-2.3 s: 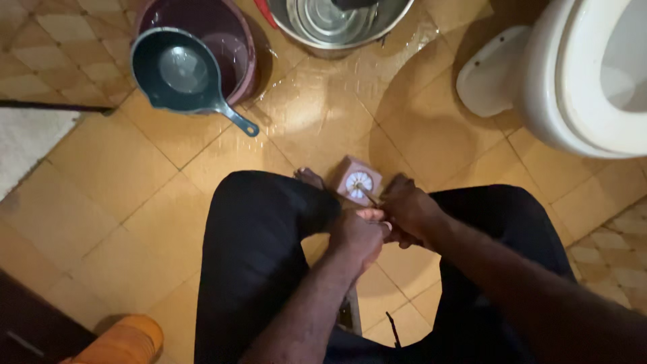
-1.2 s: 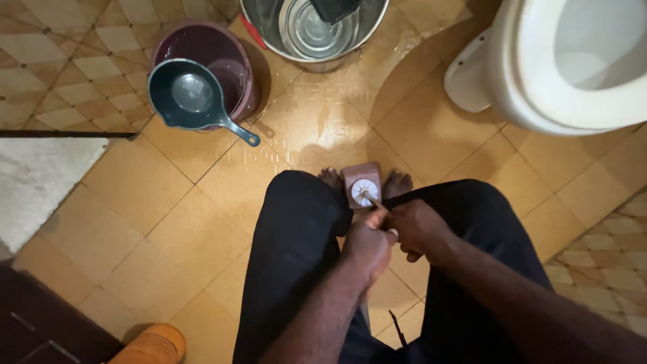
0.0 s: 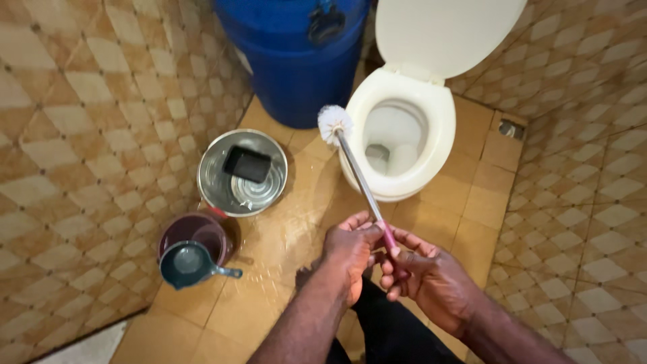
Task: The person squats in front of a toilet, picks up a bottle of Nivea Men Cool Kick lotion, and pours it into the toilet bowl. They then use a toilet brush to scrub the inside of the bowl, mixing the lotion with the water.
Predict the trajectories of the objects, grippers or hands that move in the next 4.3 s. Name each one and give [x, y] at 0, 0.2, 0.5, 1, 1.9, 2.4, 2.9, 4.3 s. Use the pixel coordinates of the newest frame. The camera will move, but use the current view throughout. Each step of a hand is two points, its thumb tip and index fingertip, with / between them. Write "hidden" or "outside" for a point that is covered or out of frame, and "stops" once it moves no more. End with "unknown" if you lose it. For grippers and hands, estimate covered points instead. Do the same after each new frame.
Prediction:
toilet brush with white bristles and pink grip: [362, 186] [383, 172] [409, 159] [409, 148] [402, 75] [411, 13] outside outside
left hand: [382, 222]/[375, 212] [408, 222]/[396, 205] [423, 219]/[413, 197] [408, 203]/[409, 187] [401, 130]/[389, 111] [426, 97]/[406, 70] [378, 20]/outside outside
right hand: [395, 248]/[378, 234] [413, 242]/[394, 222] [431, 240]/[417, 216] [413, 223]/[405, 199] [408, 132]/[396, 123] [440, 116]/[422, 85] [388, 45]/[373, 17] outside

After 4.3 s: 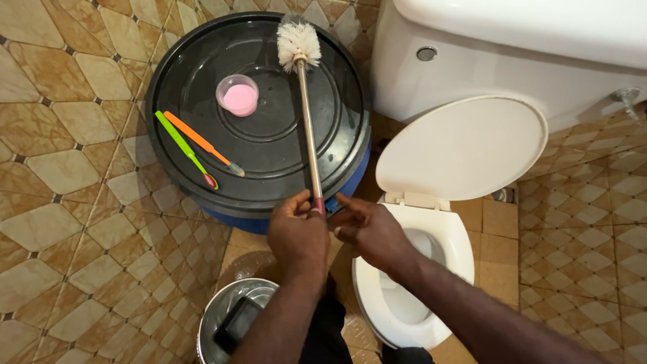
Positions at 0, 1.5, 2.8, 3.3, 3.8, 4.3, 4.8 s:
toilet brush with white bristles and pink grip: [308, 129] [333, 120] stops
left hand: [315, 206]/[307, 192] outside outside outside outside outside outside
right hand: [339, 233]/[338, 195] outside outside outside outside outside outside

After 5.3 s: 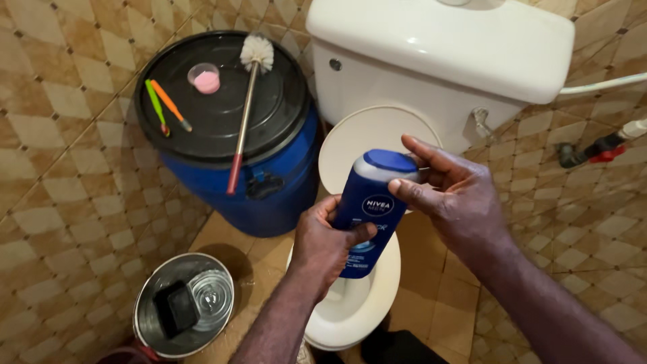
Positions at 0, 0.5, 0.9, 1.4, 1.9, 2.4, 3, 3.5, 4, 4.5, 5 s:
blue Nivea Men bottle: [368, 212] [367, 276] [366, 329] [355, 341] [313, 338] [312, 349] [310, 348] [313, 345] [313, 349] [334, 361] [345, 318]
white toilet seat: [349, 283] [349, 283] [349, 283] [349, 283] [349, 283] [349, 283] [349, 283] [343, 286] [344, 288] [349, 278] [367, 213]
left hand: [377, 231]/[366, 207] [371, 304]/[367, 278] [376, 352]/[368, 321] outside/[347, 338] [309, 358]/[305, 334] [310, 361]/[308, 344] [307, 360]/[306, 342] [308, 358]/[306, 341] [309, 361]/[309, 343] outside/[323, 356] [336, 339]/[337, 310]
right hand: [397, 187]/[407, 141] [391, 267]/[394, 233] [390, 307]/[387, 283] [370, 280]/[355, 281] [363, 303]/[350, 302] [355, 331]/[359, 334] [350, 337]/[355, 337] [351, 336]/[359, 338] [357, 357]/[358, 350] [380, 327]/[381, 319] [406, 249]/[419, 225]

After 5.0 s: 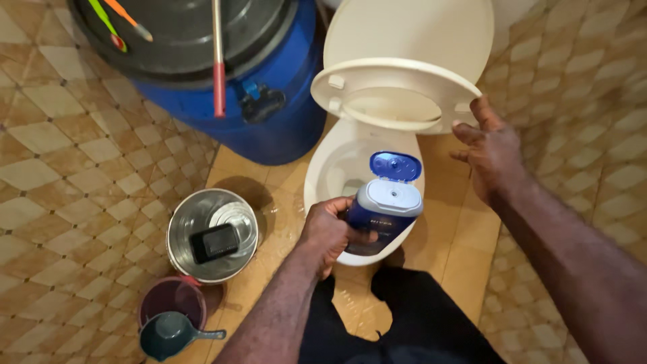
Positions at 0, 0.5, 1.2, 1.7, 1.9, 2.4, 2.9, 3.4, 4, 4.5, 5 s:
blue Nivea Men bottle: [382, 217] [400, 173] [396, 176] [369, 197] [374, 201] [383, 183] [361, 171] [360, 167] [357, 168] [369, 163] [378, 165]
white toilet seat: [396, 97] [388, 120] stops
left hand: [376, 239]/[374, 209] [401, 190]/[390, 169] [403, 174]/[385, 163] [390, 192]/[373, 169] [379, 185]/[379, 177] [376, 202]/[363, 176] [359, 189]/[345, 168] [357, 183]/[346, 165] [353, 178]/[343, 166] [368, 175]/[354, 159] [377, 176]/[363, 161]
right hand: [456, 125]/[471, 95] [481, 84]/[484, 55] [413, 199]/[408, 176] [395, 206]/[390, 196] [389, 223]/[378, 217] [390, 201]/[385, 196] [369, 183]/[367, 180] [368, 177]/[366, 176] [365, 172]/[364, 173] [380, 169]/[374, 170] [389, 169]/[384, 171]

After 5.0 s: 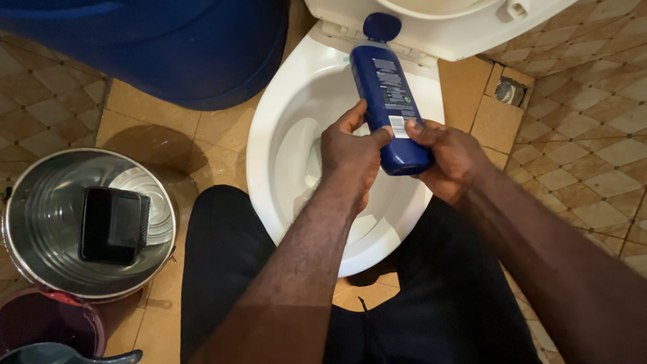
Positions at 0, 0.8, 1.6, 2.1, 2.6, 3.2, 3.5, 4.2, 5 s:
blue Nivea Men bottle: [390, 108] [324, 150] [314, 239] [320, 236] [371, 228] [427, 233] [451, 197] outside hidden
left hand: [390, 129]/[362, 100] [326, 179]/[309, 152] [321, 256]/[312, 235] [323, 249]/[301, 234] [364, 251]/[344, 216] [404, 265]/[394, 221] [417, 245]/[406, 184] outside outside
right hand: [412, 117]/[395, 120] [347, 170]/[343, 151] [335, 261]/[331, 240] [344, 239]/[337, 238] [381, 258]/[371, 242] [419, 282]/[415, 249] [445, 263]/[438, 212] [508, 172]/[495, 24] unknown

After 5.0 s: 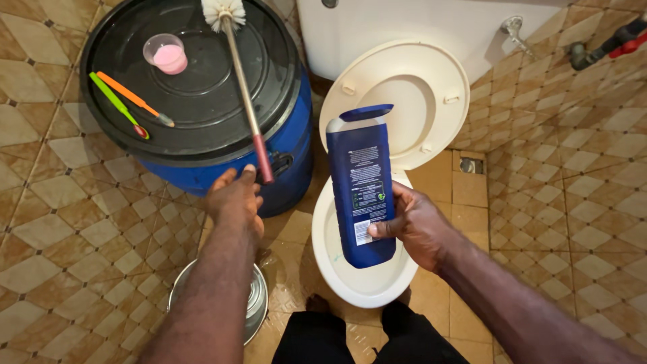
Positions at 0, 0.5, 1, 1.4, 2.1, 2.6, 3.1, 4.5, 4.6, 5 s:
toilet brush with white bristles and pink grip: [244, 86] [270, 85] [281, 81] [278, 82] [348, 127] [382, 238] [390, 264] [382, 294] [379, 293] [361, 298]
blue Nivea Men bottle: [363, 192] [363, 198] [359, 191] [366, 184] [400, 182] [428, 224] [440, 248] [462, 262] [465, 263] [459, 262]
left hand: [251, 169]/[237, 174] [290, 149]/[278, 153] [297, 128]/[302, 135] [300, 132]/[301, 129] [332, 198]/[332, 194] [346, 271]/[347, 269] [350, 297]/[342, 288] [342, 303]/[333, 297] [340, 303]/[331, 296] [332, 303]/[324, 296]
right hand: [366, 231]/[357, 195] [366, 235]/[359, 198] [363, 225]/[356, 192] [372, 221]/[365, 183] [404, 221]/[396, 186] [441, 256]/[425, 223] [457, 261]/[435, 241] [491, 275]/[454, 269] [493, 275]/[448, 267] [483, 275]/[439, 266]

